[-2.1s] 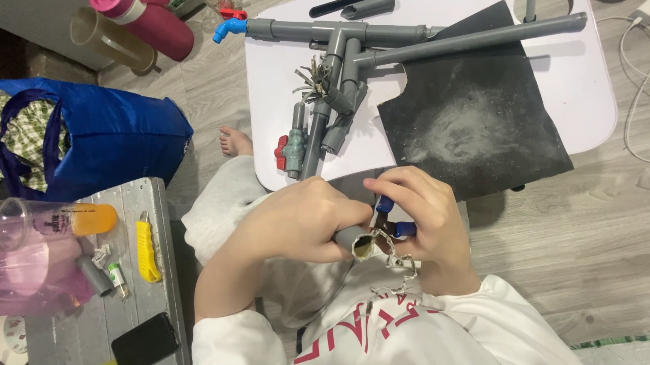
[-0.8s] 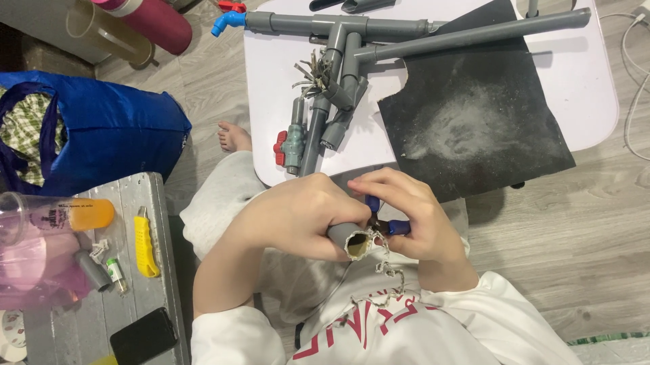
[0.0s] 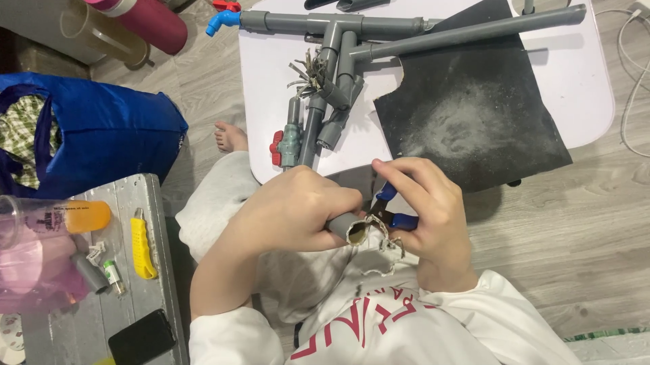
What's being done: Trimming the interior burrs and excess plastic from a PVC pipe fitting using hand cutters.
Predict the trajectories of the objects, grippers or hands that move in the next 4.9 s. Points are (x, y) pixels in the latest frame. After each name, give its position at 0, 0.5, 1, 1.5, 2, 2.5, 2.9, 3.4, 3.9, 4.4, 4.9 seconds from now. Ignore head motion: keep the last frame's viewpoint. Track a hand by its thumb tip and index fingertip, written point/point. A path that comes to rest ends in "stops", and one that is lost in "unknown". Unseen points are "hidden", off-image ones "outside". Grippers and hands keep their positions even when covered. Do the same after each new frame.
short gray PVC pipe with jagged end: (348, 227) (347, 211) (355, 222) (355, 221) (355, 214) (354, 213) (353, 210) (356, 200) (353, 217) (359, 209) (370, 204)
blue-handled hand cutters: (388, 211) (389, 205) (391, 205) (392, 211) (391, 206) (392, 206) (389, 201) (394, 190) (385, 200) (392, 201) (396, 197)
left hand: (352, 228)/(348, 219) (348, 189)/(349, 199) (366, 207)/(355, 211) (365, 221)/(351, 218) (360, 204)/(354, 205) (343, 202)/(350, 199) (326, 170)/(333, 188) (360, 219)/(353, 212) (350, 216)/(356, 205) (335, 177)/(342, 192) (366, 164)/(358, 175)
right hand: (370, 239)/(374, 162) (376, 188)/(369, 187) (357, 204)/(362, 178) (365, 217)/(364, 174) (364, 223)/(364, 172) (368, 196)/(369, 172) (369, 185)/(371, 193) (369, 170)/(381, 178) (359, 206)/(361, 173) (361, 211)/(365, 185) (376, 187)/(370, 188)

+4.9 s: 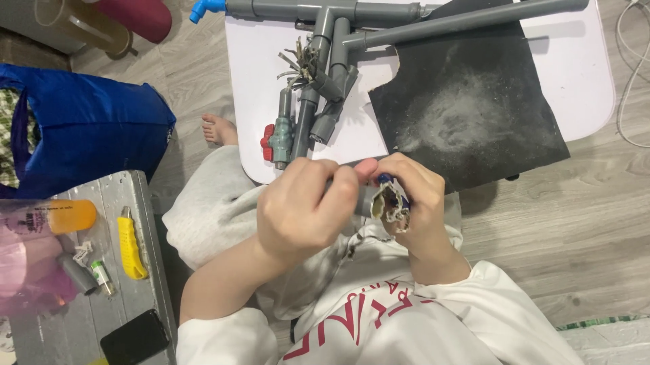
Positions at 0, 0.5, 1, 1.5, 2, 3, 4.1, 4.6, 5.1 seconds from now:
short gray PVC pipe with jagged end: (364, 201) (369, 221) (351, 239) (346, 234) (349, 245) (347, 223) (346, 220) (345, 232) (353, 243)
blue-handled hand cutters: (391, 193) (391, 203) (385, 215) (378, 211) (380, 218) (384, 212) (384, 205) (375, 217) (385, 217)
left hand: (359, 158)/(350, 170) (356, 176)/(344, 199) (350, 218)/(341, 214) (344, 217)/(341, 208) (351, 232)/(346, 221) (346, 201)/(338, 201) (348, 189)/(336, 198) (341, 217)/(340, 209) (344, 234)/(340, 223)
right hand: (370, 182)/(364, 183) (362, 185)/(368, 189) (357, 215)/(368, 204) (355, 212)/(357, 185) (354, 226)/(352, 186) (360, 227)/(351, 180) (353, 225)/(360, 167) (356, 242)/(345, 183) (359, 215)/(370, 191)

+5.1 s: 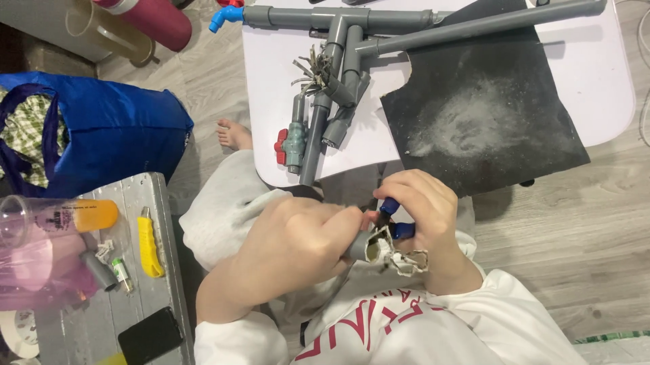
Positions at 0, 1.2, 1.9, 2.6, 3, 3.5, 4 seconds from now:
short gray PVC pipe with jagged end: (360, 246) (354, 234) (337, 240) (194, 54) (301, 168) (344, 223) (346, 234)
blue-handled hand cutters: (392, 221) (383, 218) (375, 221) (386, 179) (401, 188) (395, 261) (396, 233)
left hand: (351, 237)/(346, 226) (343, 211)/(341, 205) (333, 260)/(334, 254) (155, 51)/(193, 22) (328, 187)/(297, 151) (355, 221)/(355, 228) (346, 236)/(349, 212)
right hand: (366, 218)/(378, 194) (359, 230)/(356, 191) (354, 204)/(359, 209) (365, 181)/(359, 162) (379, 197)/(374, 161) (383, 289)/(362, 241) (378, 249)/(360, 196)

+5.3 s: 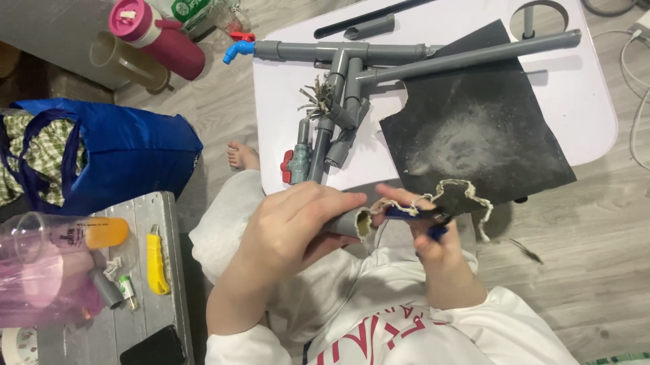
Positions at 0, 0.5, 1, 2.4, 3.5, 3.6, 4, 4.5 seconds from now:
short gray PVC pipe with jagged end: (347, 222) (360, 240) (362, 224) (346, 227) (338, 202) (337, 205) (339, 217) (308, 184)
blue-handled hand cutters: (425, 217) (391, 231) (393, 223) (378, 210) (370, 205) (368, 206) (373, 220) (372, 210)
left hand: (355, 240)/(359, 199) (365, 246)/(375, 214) (368, 235)/(374, 199) (340, 228)/(330, 218) (353, 202)/(342, 177) (353, 208)/(338, 180) (359, 228)/(345, 200) (303, 192)/(325, 193)
right hand: (416, 242)/(388, 190) (371, 249)/(360, 191) (370, 229)/(377, 180) (358, 196)/(369, 202) (352, 206)/(347, 191) (352, 212)/(345, 193) (350, 229)/(345, 216) (373, 232)/(342, 189)

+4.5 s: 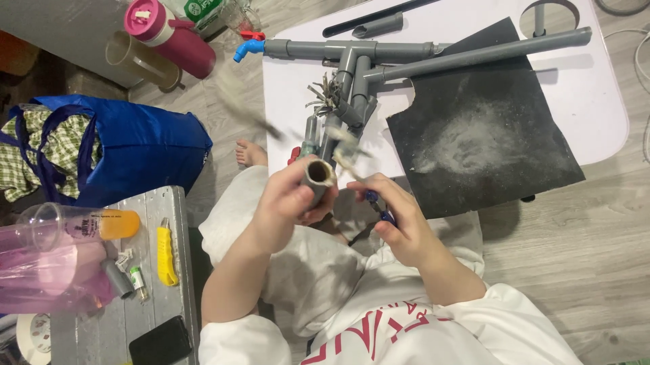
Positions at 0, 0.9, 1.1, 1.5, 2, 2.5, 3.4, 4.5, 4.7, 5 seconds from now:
short gray PVC pipe with jagged end: (317, 180) (359, 236) (359, 235) (358, 232) (365, 236) (363, 233) (361, 261) (363, 222) (364, 230) (364, 233)
blue-handled hand cutters: (379, 208) (388, 228) (386, 229) (391, 225) (387, 230) (387, 231) (392, 245) (394, 218) stops
left hand: (313, 187)/(334, 190) (376, 246)/(365, 210) (375, 249)/(363, 211) (381, 248)/(359, 214) (379, 242)/(361, 218) (374, 228)/(353, 217) (364, 297)/(363, 247) (381, 231)/(358, 200) (384, 233)/(359, 207) (375, 222)/(344, 212)
right hand: (378, 228)/(350, 188) (383, 250)/(357, 193) (383, 251)/(354, 195) (380, 246)/(367, 181) (385, 243)/(356, 206) (383, 246)/(351, 208) (388, 269)/(365, 229) (376, 238)/(364, 189) (377, 243)/(366, 189) (369, 240)/(367, 190)

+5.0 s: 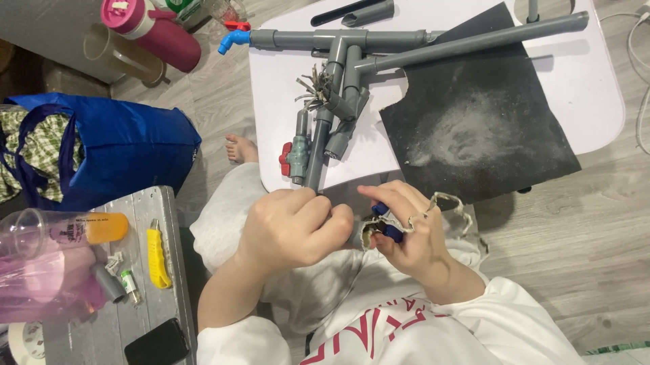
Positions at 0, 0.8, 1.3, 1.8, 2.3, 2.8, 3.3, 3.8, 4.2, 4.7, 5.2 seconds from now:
short gray PVC pipe with jagged end: (355, 234) (349, 248) (342, 216) (347, 225) (344, 227) (341, 228) (350, 233) (346, 231) (357, 255) (298, 188) (145, 69)
blue-handled hand cutters: (386, 222) (377, 232) (374, 207) (377, 218) (377, 219) (377, 223) (382, 220) (379, 210) (387, 226) (391, 198) (394, 193)
left hand: (367, 223)/(335, 212) (363, 277)/(342, 236) (361, 232)/(356, 194) (365, 234)/(349, 205) (364, 233)/(346, 202) (369, 239)/(343, 210) (365, 230)/(344, 215) (345, 241)/(336, 236) (369, 282)/(340, 270) (311, 196)/(329, 179) (170, 77)/(155, 54)
right hand: (361, 241)/(358, 188) (366, 245)/(358, 225) (366, 220)/(352, 197) (359, 239)/(349, 192) (368, 238)/(349, 203) (374, 243)/(346, 202) (363, 216)/(364, 210) (361, 195)/(370, 200) (360, 210)/(369, 204) (364, 193)/(366, 175) (371, 200)/(369, 177)

